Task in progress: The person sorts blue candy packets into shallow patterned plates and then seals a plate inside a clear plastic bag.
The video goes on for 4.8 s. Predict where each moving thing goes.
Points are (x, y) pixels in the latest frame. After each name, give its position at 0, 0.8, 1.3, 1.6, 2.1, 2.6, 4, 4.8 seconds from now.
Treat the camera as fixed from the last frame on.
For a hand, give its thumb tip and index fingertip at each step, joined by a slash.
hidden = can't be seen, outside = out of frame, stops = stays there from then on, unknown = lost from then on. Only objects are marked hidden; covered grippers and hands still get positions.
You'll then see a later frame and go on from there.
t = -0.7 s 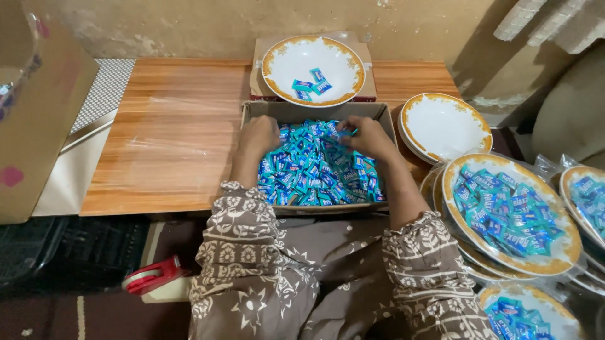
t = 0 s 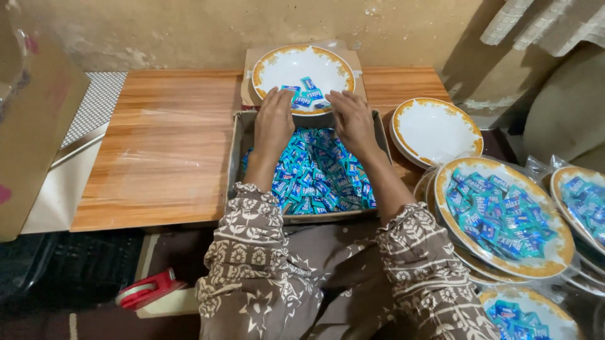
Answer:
blue candy packet: hidden hidden hidden (281, 127) (302, 100) hidden hidden hidden
blue candy packet: hidden hidden hidden (336, 123) (319, 101) hidden hidden hidden
blue candy packet: (308, 84) (308, 84) (308, 84) (308, 84) (308, 84) (308, 84) (308, 84) (315, 67)
blue candy packet: (290, 91) (293, 88) (293, 88) (293, 88) (293, 88) (293, 88) (293, 88) (288, 69)
left hand: (286, 105)/(293, 93) (283, 164)/(291, 149) (277, 153)/(284, 149) (273, 127)/(281, 122) (305, 105)/(301, 100) (272, 118)/(275, 119) (284, 108)/(290, 103) (274, 118)/(282, 110)
right hand: (334, 108)/(324, 96) (342, 155)/(344, 141) (334, 148)/(337, 146) (343, 127)/(337, 120) (332, 105)/(321, 100) (342, 124)/(342, 132) (340, 108)/(336, 102) (284, 89)/(293, 74)

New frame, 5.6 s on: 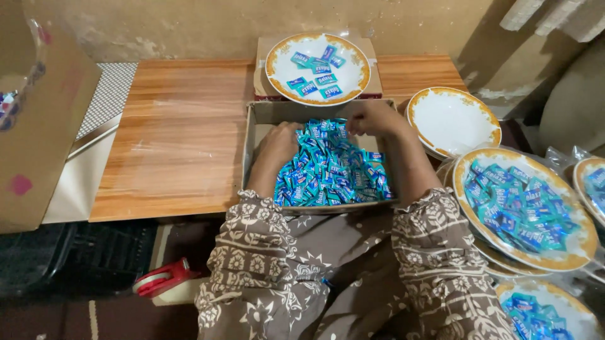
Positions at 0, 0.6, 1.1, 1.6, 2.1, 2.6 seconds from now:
blue candy packet: hidden hidden (295, 97) (306, 90) stops
blue candy packet: hidden hidden (350, 92) (329, 90) stops
left hand: (293, 138)/(301, 129) (290, 147)/(296, 136) (288, 103)/(297, 92) (286, 102)/(287, 83) (282, 143)/(289, 131) (281, 151)/(283, 144)
right hand: (354, 125)/(351, 131) (344, 153)/(346, 144) (354, 100)/(351, 87) (359, 99)/(348, 89) (346, 152)/(339, 129) (353, 144)/(344, 133)

